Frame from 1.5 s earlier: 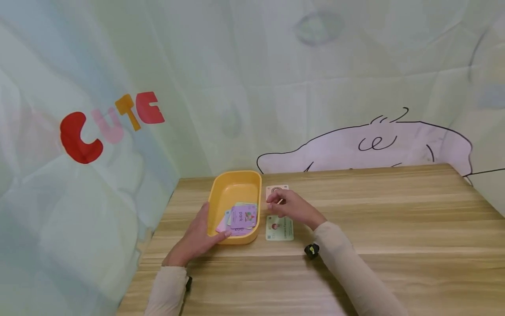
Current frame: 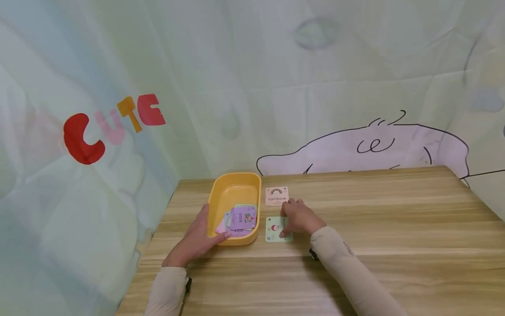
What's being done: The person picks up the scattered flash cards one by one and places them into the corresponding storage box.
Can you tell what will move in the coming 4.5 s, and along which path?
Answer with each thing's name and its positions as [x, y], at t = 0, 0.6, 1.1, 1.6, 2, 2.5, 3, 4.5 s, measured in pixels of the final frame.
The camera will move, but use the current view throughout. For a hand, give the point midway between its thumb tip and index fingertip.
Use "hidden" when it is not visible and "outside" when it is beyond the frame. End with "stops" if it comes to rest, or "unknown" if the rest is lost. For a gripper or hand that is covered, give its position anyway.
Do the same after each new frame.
green flash card: [279, 229] [279, 229] [279, 229] [279, 228] [279, 229] [281, 226] [280, 219] [274, 198]
right hand: [271, 226] [271, 225] [271, 225] [271, 225] [271, 224] [272, 220] [271, 212] [265, 192]

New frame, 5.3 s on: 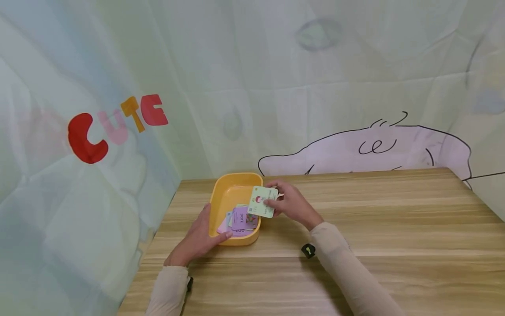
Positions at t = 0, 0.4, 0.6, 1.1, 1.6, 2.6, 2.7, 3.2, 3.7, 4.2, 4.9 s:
green flash card: [263, 202] [256, 202] [253, 203] [249, 204] [244, 206] stops
right hand: [255, 195] [249, 195] [246, 195] [241, 197] [238, 199] stops

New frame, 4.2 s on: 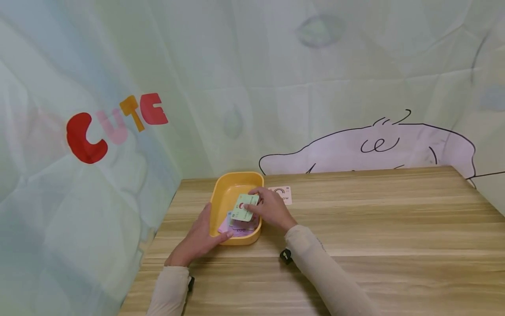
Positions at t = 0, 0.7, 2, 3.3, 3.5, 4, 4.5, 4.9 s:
right hand: [238, 201] [237, 201] [237, 200] [239, 201] [240, 200] [242, 201] [253, 198] [265, 191]

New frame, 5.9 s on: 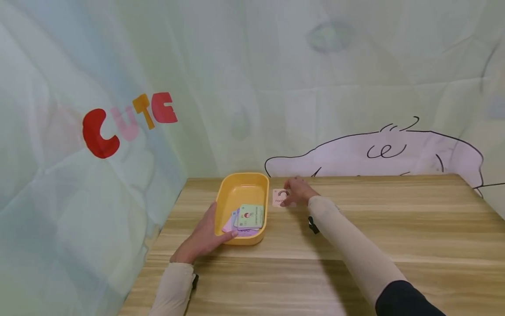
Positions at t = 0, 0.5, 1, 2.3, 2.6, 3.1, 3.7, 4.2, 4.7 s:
right hand: [273, 196] [273, 196] [274, 196] [274, 195] [273, 195] [275, 193] [275, 190] [278, 186] [278, 182]

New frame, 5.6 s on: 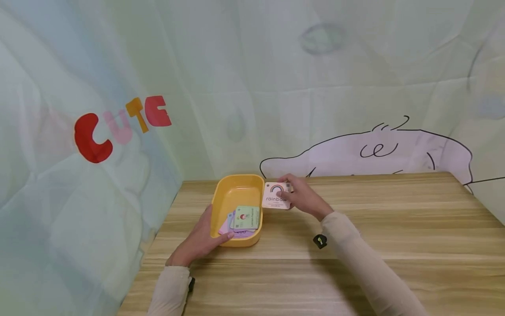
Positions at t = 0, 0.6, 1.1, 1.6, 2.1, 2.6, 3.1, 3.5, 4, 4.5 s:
pink rainbow flash card: [276, 195] [268, 200] [263, 203] [258, 205] [254, 208] [250, 208] [248, 210] stops
right hand: [267, 188] [258, 193] [253, 196] [250, 198] [246, 200] [242, 200] [241, 203] stops

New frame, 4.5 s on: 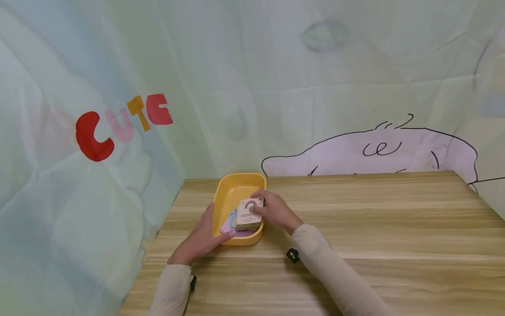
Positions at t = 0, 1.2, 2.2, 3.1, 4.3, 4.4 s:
pink rainbow flash card: [249, 211] [249, 211] [249, 211] [247, 213] [246, 225] [246, 225]

